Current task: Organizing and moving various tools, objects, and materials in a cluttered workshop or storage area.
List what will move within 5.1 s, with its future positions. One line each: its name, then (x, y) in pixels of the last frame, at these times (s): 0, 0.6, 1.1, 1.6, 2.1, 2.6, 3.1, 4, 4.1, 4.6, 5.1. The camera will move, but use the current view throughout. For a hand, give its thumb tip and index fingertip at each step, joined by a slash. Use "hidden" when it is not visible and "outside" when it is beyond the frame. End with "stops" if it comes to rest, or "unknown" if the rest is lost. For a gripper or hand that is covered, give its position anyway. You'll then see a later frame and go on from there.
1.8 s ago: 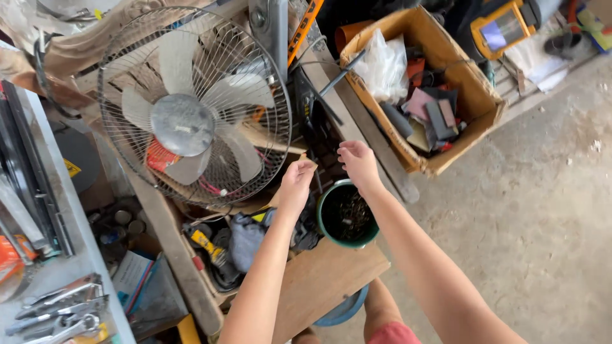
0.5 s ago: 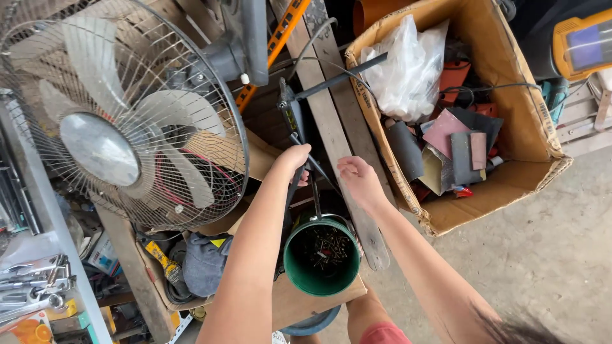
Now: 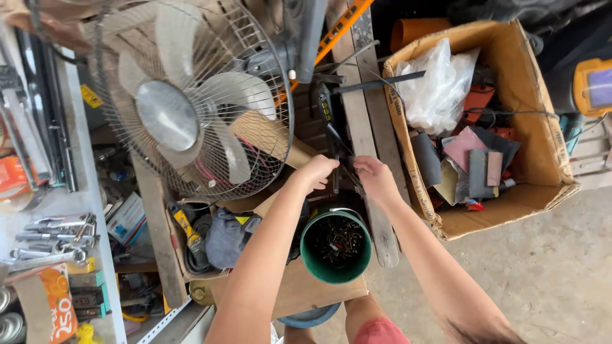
gray electric fan with wire cage: (193, 100) (193, 100) (193, 100) (193, 100) (193, 100) (211, 100) (188, 108) (208, 110) (208, 103) (160, 98) (197, 98)
straw broom with orange handle: (327, 43) (327, 43) (327, 43) (327, 43) (327, 43) (356, 32) (344, 30) outside outside stops
left hand: (336, 162)/(331, 165) (307, 179)/(304, 167) (284, 229)/(292, 215) (301, 172)/(305, 159) (327, 74)/(320, 69) (286, 61)/(295, 75) (257, 49)/(267, 71) (273, 56)/(280, 82) (290, 50)/(283, 80) (180, 144)/(176, 141) (172, 175)/(189, 168)
right hand: (359, 172)/(351, 161) (357, 186)/(348, 175) (344, 228)/(338, 212) (359, 161)/(353, 148) (386, 54)/(380, 49) (360, 31)/(363, 28) (352, 13)/(363, 10) outside (333, 4)/(328, 7) (277, 67)/(283, 47) (292, 11)/(318, 2)

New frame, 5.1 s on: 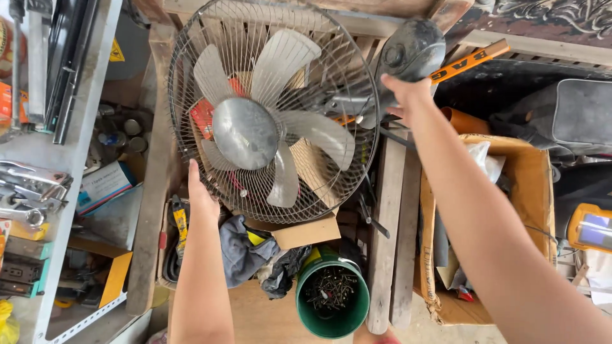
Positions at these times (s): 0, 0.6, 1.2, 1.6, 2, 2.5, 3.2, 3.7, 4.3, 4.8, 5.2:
gray electric fan with wire cage: (277, 115) (280, 109) (408, 114) (561, 143) (546, 123) (521, 178) (456, 181) stops
cardboard box of wires and bulb cartons: (296, 182) (296, 182) (296, 182) (296, 182) (296, 182) (296, 182) (296, 182) (266, 130) (267, 138) (279, 147) (259, 157)
left hand: (192, 163)/(209, 160) (187, 163)/(198, 168) (244, 113)/(244, 118) (396, 106)/(370, 105) (427, 61)/(401, 74) (385, 85)/(367, 95) (267, 157)/(260, 158) (228, 168)/(211, 153) (229, 151)/(214, 135) (226, 155)/(224, 150) (201, 179)/(202, 174)
right hand: (386, 73)/(408, 75) (399, 85)/(420, 72) (515, 131)/(530, 128) (561, 188)/(573, 183) (522, 196)/(527, 197) (513, 233)/(475, 212) (315, 191)/(321, 186) (321, 175)/(328, 169) (322, 183)/(327, 174) (336, 188)/(338, 182) (319, 174)/(316, 168)

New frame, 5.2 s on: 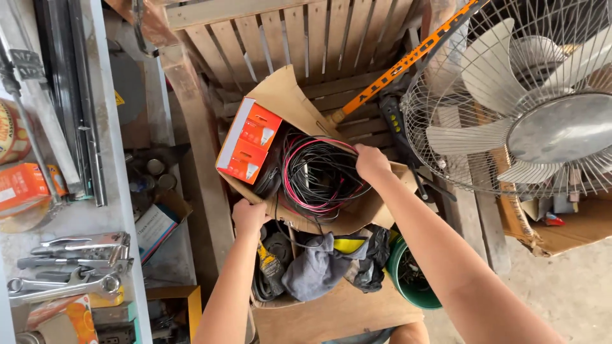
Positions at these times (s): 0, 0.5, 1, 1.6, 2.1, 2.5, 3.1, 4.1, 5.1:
straw broom with orange handle: (368, 94) (362, 84) (354, 81) (335, 62) (359, 77) (324, 117) (342, 224) outside (338, 341)
cardboard box of wires and bulb cartons: (306, 162) (303, 166) (306, 173) (306, 183) (314, 180) (299, 163) stops
left hand: (261, 204)/(259, 199) (261, 103)/(240, 96) (264, 130)/(256, 120) (262, 147)/(249, 137) (271, 145)/(255, 131) (321, 105)/(329, 112) (346, 234)/(339, 211) outside outside/(329, 337)
right hand: (364, 156)/(357, 152) (346, 98)/(352, 94) (344, 90)/(354, 90) (335, 55)/(351, 48) (338, 85)/(351, 75) (311, 123)/(311, 99) (310, 178)/(314, 181) outside (376, 333)/(360, 322)

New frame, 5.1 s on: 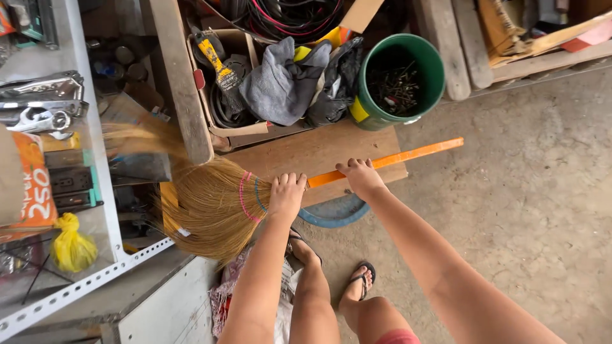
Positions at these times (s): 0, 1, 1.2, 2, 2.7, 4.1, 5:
straw broom with orange handle: (311, 182) (308, 194) stops
cardboard box of wires and bulb cartons: (287, 14) (287, 14) (287, 14) (298, 13) outside outside outside
flat black sheet: hidden hidden hidden hidden hidden (303, 26) (328, 34)
left hand: (298, 187)/(302, 175) (300, 47)/(285, 17) (296, 18)/outside outside outside outside (303, 38)/(299, 41)
right hand: (353, 175)/(337, 165) (361, 43)/(363, 28) (366, 29)/(365, 19) (356, 34)/(389, 26) outside outside (345, 27)/(347, 39)

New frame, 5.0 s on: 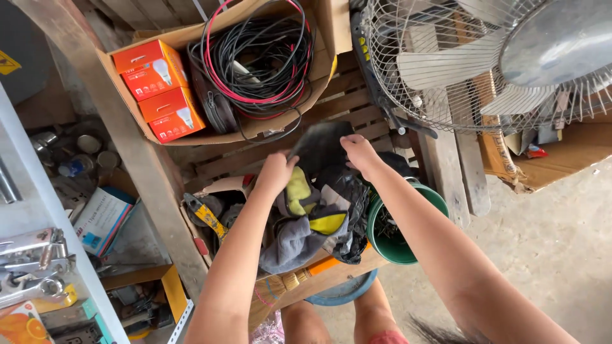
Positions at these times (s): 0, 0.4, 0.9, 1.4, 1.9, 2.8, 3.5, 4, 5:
blue-gray cloth with yellow underside: (301, 241) (301, 241) (308, 210) (341, 216) (370, 196) (380, 187) (423, 219) (437, 213) (493, 189)
yellow cloth with gray backing: (297, 191) (297, 191) (286, 173) (296, 155) (306, 168) (292, 154) (292, 154) (292, 154) (290, 158)
dark yellow and gray rag: hidden hidden hidden (337, 130) (384, 122) (380, 136) stops
flat black sheet: (321, 145) (317, 134) (283, 138) stops
crumpled black plastic bag with rag: (349, 215) (349, 215) (342, 219) (349, 244) (354, 221) stops
left hand: (298, 157)/(293, 153) (285, 147)/(268, 135) (287, 201)/(291, 188) (337, 212)/(321, 189) (306, 210)/(284, 196) (371, 200)/(355, 174) (431, 216)/(410, 204) (451, 198)/(453, 190) (299, 172)/(295, 163)
right hand: (339, 143)/(340, 144) (310, 193)/(321, 166) (343, 203)/(329, 187) (349, 184)/(334, 180) (400, 186)/(383, 177) (428, 197)/(416, 185) (474, 218)/(470, 217) (482, 226)/(470, 208) (398, 242)/(410, 200)

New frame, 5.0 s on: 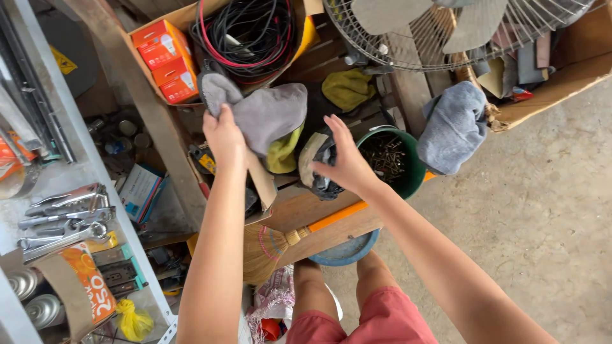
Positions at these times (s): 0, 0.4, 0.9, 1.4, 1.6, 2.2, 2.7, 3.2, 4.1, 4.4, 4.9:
yellow cloth with gray backing: (266, 119) (337, 89) (323, 84) (293, 121) (291, 151) (263, 126) (199, 138) (186, 137) (229, 143) (265, 142) (214, 114)
left hand: (229, 105)/(230, 101) (264, 146)/(252, 106) (258, 109)/(262, 93) (240, 128)/(267, 119) (238, 128)/(256, 115) (155, 198)/(148, 142) outside outside outside outside/(17, 276) outside
right hand: (314, 159)/(324, 122) (344, 99)/(327, 99) (373, 93)/(362, 88) (323, 116)/(304, 128) (288, 144)/(278, 156) (321, 118)/(327, 134) (149, 200)/(104, 222) (140, 216)/(125, 220) (221, 290)/(176, 217) (226, 163)/(195, 151) (200, 126)/(201, 116)

